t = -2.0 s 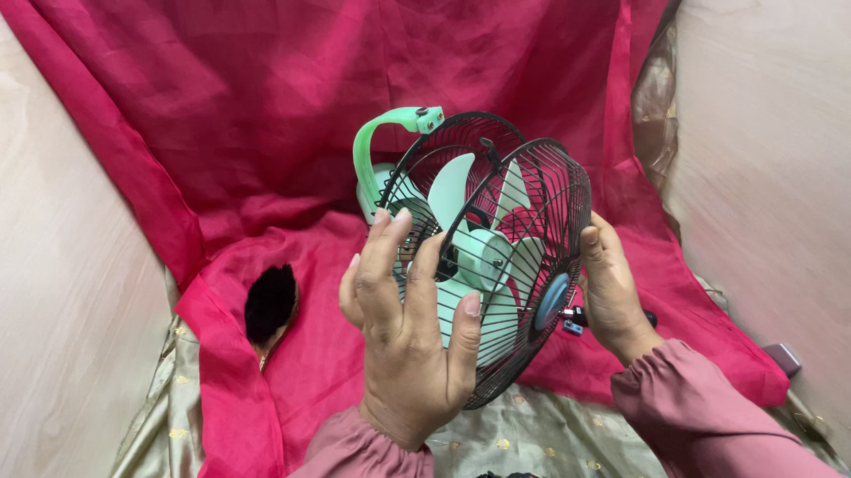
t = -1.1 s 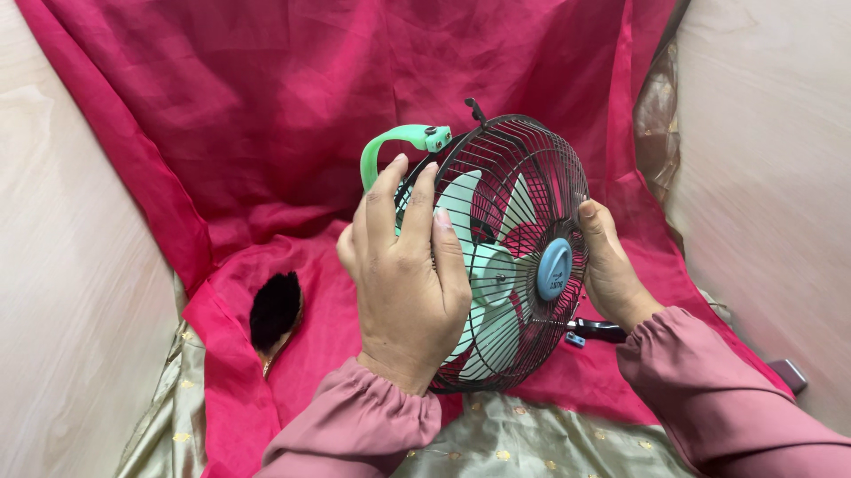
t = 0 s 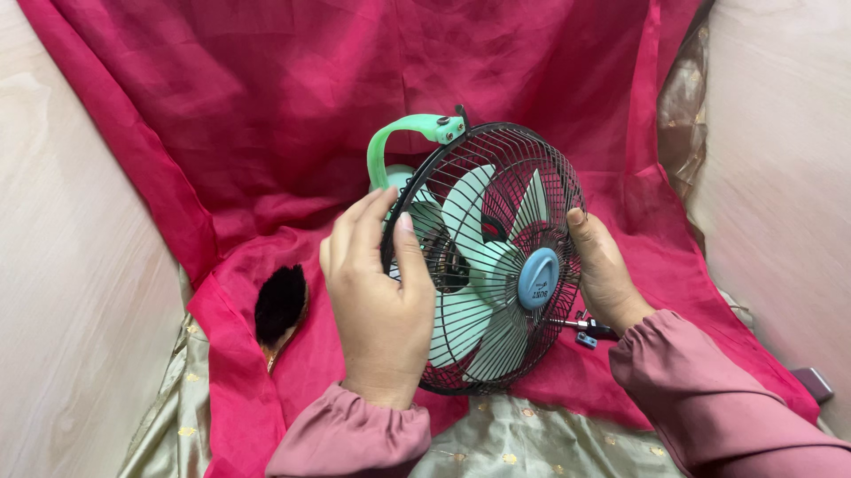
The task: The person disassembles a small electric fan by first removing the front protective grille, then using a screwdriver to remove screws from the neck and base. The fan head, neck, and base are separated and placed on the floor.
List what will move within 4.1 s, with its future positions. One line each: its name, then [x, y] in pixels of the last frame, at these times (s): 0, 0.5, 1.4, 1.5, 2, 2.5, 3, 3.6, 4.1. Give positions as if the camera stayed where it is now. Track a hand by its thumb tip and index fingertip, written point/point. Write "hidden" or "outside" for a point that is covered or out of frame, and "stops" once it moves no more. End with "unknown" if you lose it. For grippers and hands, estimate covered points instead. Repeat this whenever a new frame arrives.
left hand: [403, 224]/[389, 191] [396, 203]/[390, 185] [472, 308]/[371, 237] [474, 304]/[383, 233] [461, 292]/[391, 210] [417, 253]/[389, 206] [465, 236]/[382, 192] [455, 241]/[397, 201] [460, 260]/[372, 196]
right hand: [581, 215]/[542, 218] [590, 231]/[590, 227] [606, 235]/[594, 241] [606, 238]/[593, 244] [605, 246]/[592, 253] [607, 249]/[600, 240] [601, 252]/[598, 233] [595, 257]/[587, 241] [590, 251]/[579, 223]

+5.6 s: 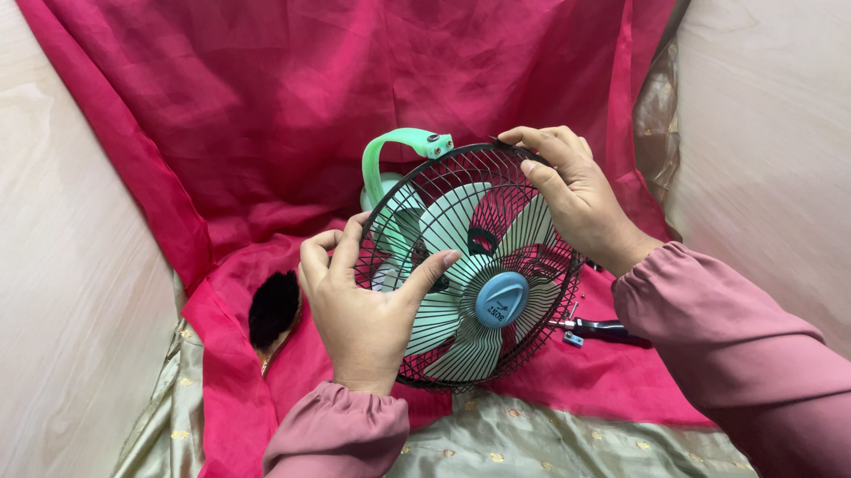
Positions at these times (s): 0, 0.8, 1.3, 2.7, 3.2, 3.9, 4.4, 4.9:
left hand: [455, 260]/[369, 219] [453, 255]/[360, 219] [456, 268]/[344, 222] [368, 273]/[349, 242] [373, 277]/[374, 257] [383, 274]/[372, 246] [383, 284]/[377, 249] [379, 286]/[375, 251]
right hand: [529, 170]/[506, 141] [552, 153]/[543, 114] [627, 219]/[601, 215] [568, 259]/[547, 262] [534, 150]/[523, 153] [465, 129]/[480, 154] [465, 124]/[454, 145] [474, 129]/[469, 153]

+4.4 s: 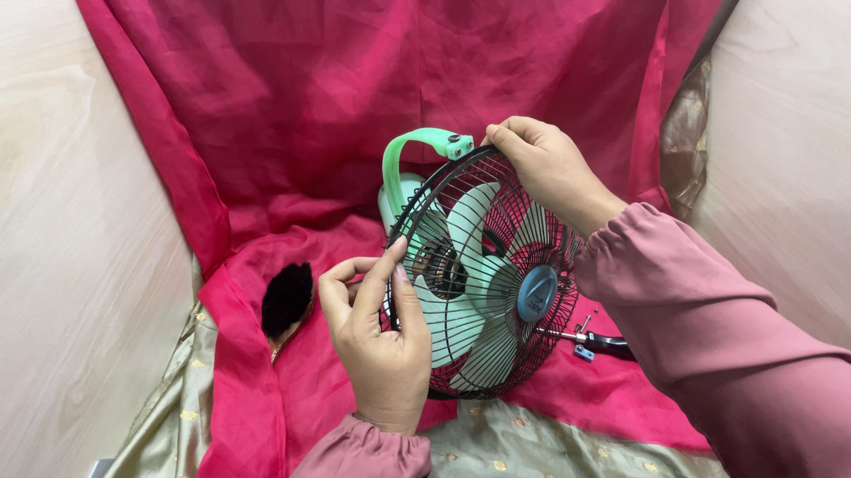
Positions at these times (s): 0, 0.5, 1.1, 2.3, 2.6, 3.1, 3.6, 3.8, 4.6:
black wire front grille with blue cap: [499, 276] [496, 280] [502, 279] [498, 285] [501, 288] [505, 291] [522, 299] [526, 303] [526, 330]
mint green fan body with blades and rear grille: [463, 266] [462, 269] [464, 269] [460, 273] [463, 276] [459, 279] [481, 282] [480, 282] [469, 298]
left hand: [404, 278]/[401, 243] [399, 281]/[398, 245] [401, 284]/[401, 250] [397, 281]/[393, 264] [399, 281]/[394, 264] [419, 285]/[388, 271] [439, 301]/[432, 292] [432, 301]/[427, 296] [417, 301]/[427, 307]
right hand: [492, 127]/[479, 148] [501, 133]/[494, 156] [490, 136]/[494, 156] [508, 137]/[509, 142] [521, 134]/[523, 165] [544, 135]/[526, 152] [608, 152]/[580, 181] [619, 153]/[602, 196] [604, 182]/[591, 224]

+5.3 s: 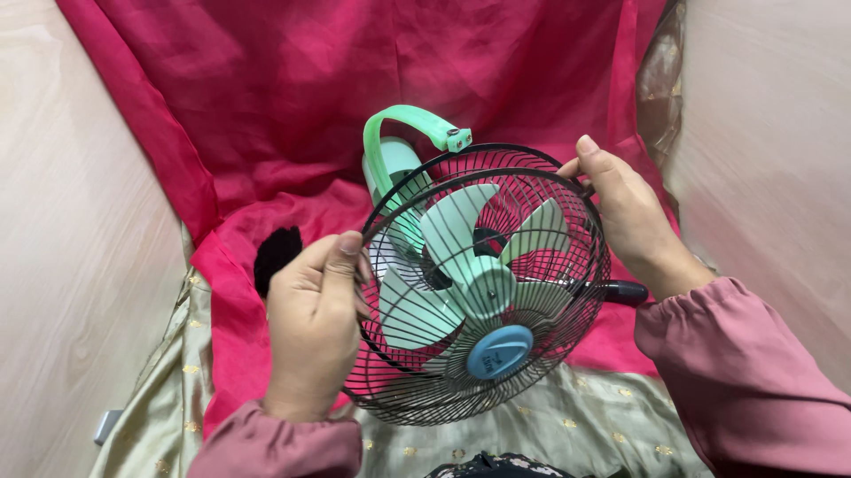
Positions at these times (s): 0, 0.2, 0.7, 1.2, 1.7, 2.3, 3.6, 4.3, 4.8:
black wire front grille with blue cap: [479, 303] [435, 292] [223, 204] [145, 152] [187, 193] [197, 227] [201, 239] stops
mint green fan body with blades and rear grille: [461, 259] [464, 258] [462, 256] [466, 259] [468, 261] [466, 254] [469, 257] [481, 253] [482, 256]
black-handled screwdriver: [612, 291] [612, 291] [612, 291] [612, 291] [612, 291] [612, 291] [612, 291] [590, 294] [663, 192]
left hand: [349, 240]/[368, 280] [258, 224]/[287, 267] outside/[9, 274] outside/[38, 284] [47, 267]/[116, 289] [120, 281]/[88, 262] [453, 198]/[390, 178] [477, 194]/[426, 162] [476, 154]/[441, 150]
right hand: [590, 141]/[556, 178] [609, 141]/[548, 180] [584, 156]/[552, 177] [555, 189]/[558, 184] [546, 196]/[551, 188] [550, 203]/[554, 190] [560, 207]/[561, 189] [601, 310]/[604, 289] [659, 190]/[671, 183]

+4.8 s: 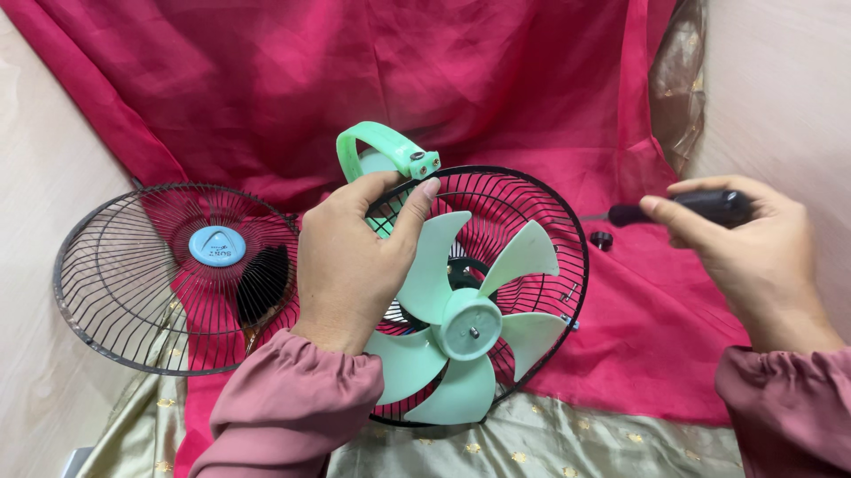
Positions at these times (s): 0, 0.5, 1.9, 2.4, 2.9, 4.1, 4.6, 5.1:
mint green fan body with blades and rear grille: [449, 291] [451, 292] [455, 292] [456, 294] [434, 297] [429, 303] [428, 298] [434, 296]
black-handled screwdriver: [652, 212] [649, 183] [618, 214] [628, 191] [586, 218] [595, 241] [606, 220] [621, 227]
left hand: [435, 186]/[405, 180] [428, 179]/[405, 179] [426, 184]/[408, 183] [434, 189]/[399, 166] [408, 193]/[401, 163] [411, 184]/[411, 165] stops
right hand: [652, 206]/[668, 197] [730, 171]/[721, 172] [669, 213]/[677, 190] [663, 215]/[767, 140] [685, 243]/[716, 208] [709, 301]/[673, 267] [729, 192]/[614, 212] [671, 269]/[664, 210]

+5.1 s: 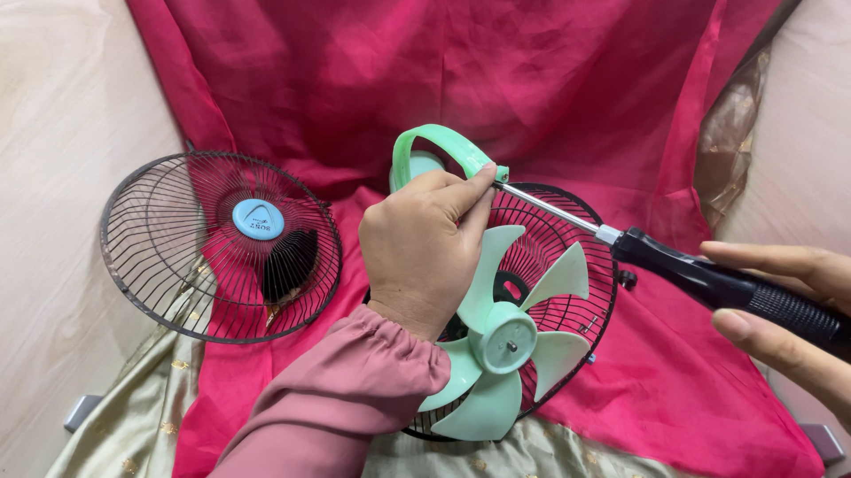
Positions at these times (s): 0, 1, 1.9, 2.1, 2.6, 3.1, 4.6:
black-handled screwdriver: [672, 266] [664, 262] [653, 269] [629, 287] [581, 287] [652, 196] [545, 145]
right hand: [724, 314]/[718, 257] [762, 250]/[718, 254] [707, 311]/[713, 261] [650, 350]/[660, 279] [606, 349]/[602, 335] [594, 236]/[607, 250] [494, 190]/[501, 187]

